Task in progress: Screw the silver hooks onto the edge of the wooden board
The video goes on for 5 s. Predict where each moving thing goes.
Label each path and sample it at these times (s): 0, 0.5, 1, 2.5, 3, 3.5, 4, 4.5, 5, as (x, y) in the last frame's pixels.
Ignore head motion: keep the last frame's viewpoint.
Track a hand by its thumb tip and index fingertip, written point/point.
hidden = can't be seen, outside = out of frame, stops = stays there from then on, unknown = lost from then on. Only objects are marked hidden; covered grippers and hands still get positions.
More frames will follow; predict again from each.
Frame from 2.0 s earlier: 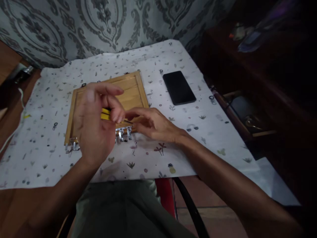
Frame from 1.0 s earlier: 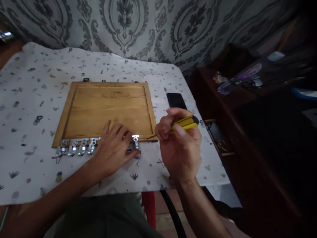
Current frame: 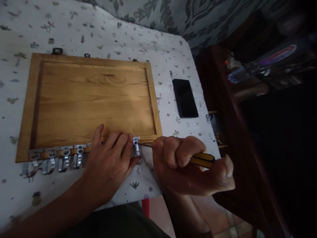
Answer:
yellow and black screwdriver: (188, 157) (183, 156) (175, 153) (140, 171) (136, 171) (172, 179) (178, 164) (191, 162) (195, 188)
left hand: (137, 152)/(134, 140) (136, 152)/(134, 139) (137, 153)/(133, 139) (134, 153)/(129, 146) (135, 153)/(129, 146) (135, 153)/(129, 146) (136, 152)/(132, 142) (137, 152)/(131, 142) (136, 164)/(134, 144)
right hand: (237, 153)/(187, 172) (222, 152)/(183, 167) (197, 135)/(202, 127) (156, 135)/(144, 138) (148, 143)/(132, 149) unknown

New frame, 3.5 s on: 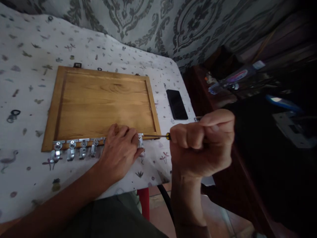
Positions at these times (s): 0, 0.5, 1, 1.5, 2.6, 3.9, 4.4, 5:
yellow and black screwdriver: (174, 136) (177, 134) (184, 135) (187, 151) hidden (150, 176) (150, 178) (161, 179)
left hand: (141, 146)/(135, 141) (142, 145)/(137, 137) (142, 145)/(137, 137) (143, 153)/(141, 136) (21, 182)/(23, 169) (97, 214)/(103, 206) (137, 151)/(129, 139) (142, 148)/(135, 138)
right hand: (201, 120)/(198, 131) (195, 121)/(195, 127) (194, 121)/(195, 126) (209, 131)/(214, 136) (189, 130)/(175, 128) (146, 166)/(144, 168) (147, 166)/(144, 171) (150, 169)/(148, 168)

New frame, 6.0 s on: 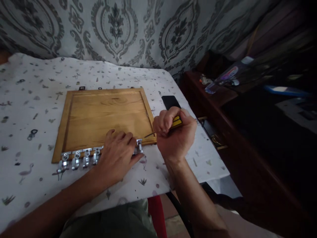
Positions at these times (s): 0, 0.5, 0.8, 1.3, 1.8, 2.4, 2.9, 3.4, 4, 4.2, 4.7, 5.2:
yellow and black screwdriver: (169, 126) (181, 124) (182, 127) (177, 130) (165, 132) (151, 129) (148, 131) (145, 132) (146, 130) (147, 131) stops
left hand: (141, 152)/(134, 145) (136, 140)/(135, 139) (107, 108)/(111, 110) (141, 150)/(133, 138) (142, 153)/(134, 144) stops
right hand: (178, 104)/(170, 127) (195, 107)/(182, 126) (195, 112)/(182, 129) (189, 111)/(179, 133) (175, 113)/(167, 136) (158, 105)/(150, 130) (162, 106)/(148, 132) (143, 117)/(132, 112) (149, 102)/(140, 105) (155, 101)/(142, 107) (145, 112)/(156, 134) (147, 98)/(154, 133)

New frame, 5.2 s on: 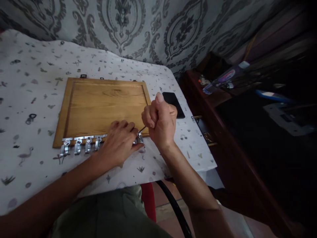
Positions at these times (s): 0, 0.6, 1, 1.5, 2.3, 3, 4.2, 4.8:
yellow and black screwdriver: (152, 121) (155, 123) (160, 120) (159, 121) (150, 123) (152, 122) (154, 121) (151, 123)
right hand: (158, 87)/(159, 122) (163, 93)/(157, 123) (176, 86)/(166, 123) (179, 88)/(167, 123) (148, 103)/(153, 129) (163, 92)/(160, 123) (171, 89)/(165, 124) (143, 106)/(143, 130)

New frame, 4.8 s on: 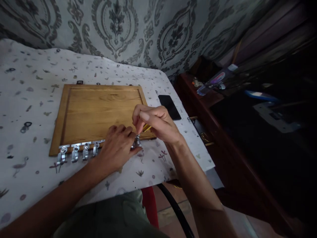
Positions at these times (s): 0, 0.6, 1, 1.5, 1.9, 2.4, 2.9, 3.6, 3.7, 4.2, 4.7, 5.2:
yellow and black screwdriver: (147, 128) (147, 127) (149, 126) (148, 126) (147, 124) (155, 124) (154, 125) (152, 125) (149, 126) (146, 126) (148, 126) (161, 126)
right hand: (139, 112)/(139, 135) (155, 100)/(158, 130) (159, 100)/(159, 130) (152, 103)/(152, 130) (157, 93)/(153, 125) (172, 93)/(163, 129) (164, 99)/(161, 128) (167, 96)/(158, 128) (164, 96)/(156, 129) (154, 96)/(152, 128) (163, 96)/(153, 128) (179, 94)/(166, 129)

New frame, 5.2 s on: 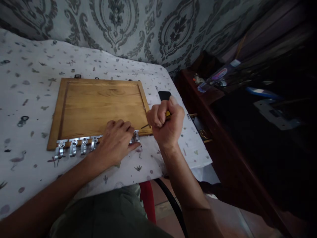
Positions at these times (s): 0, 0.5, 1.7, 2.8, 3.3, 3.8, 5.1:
yellow and black screwdriver: (159, 120) (157, 122) (148, 123) (146, 122) (163, 119) (173, 118) (163, 120)
left hand: (138, 142)/(131, 135) (138, 143)/(130, 134) (138, 142)/(133, 134) (138, 142)/(133, 134) (138, 143)/(133, 132) (131, 130)/(128, 129) (40, 126)/(46, 123)
right hand: (179, 86)/(165, 123) (172, 94)/(164, 125) (161, 91)/(154, 125) (156, 91)/(153, 128) (180, 90)/(170, 121) (188, 97)/(178, 122) (176, 101)/(177, 116)

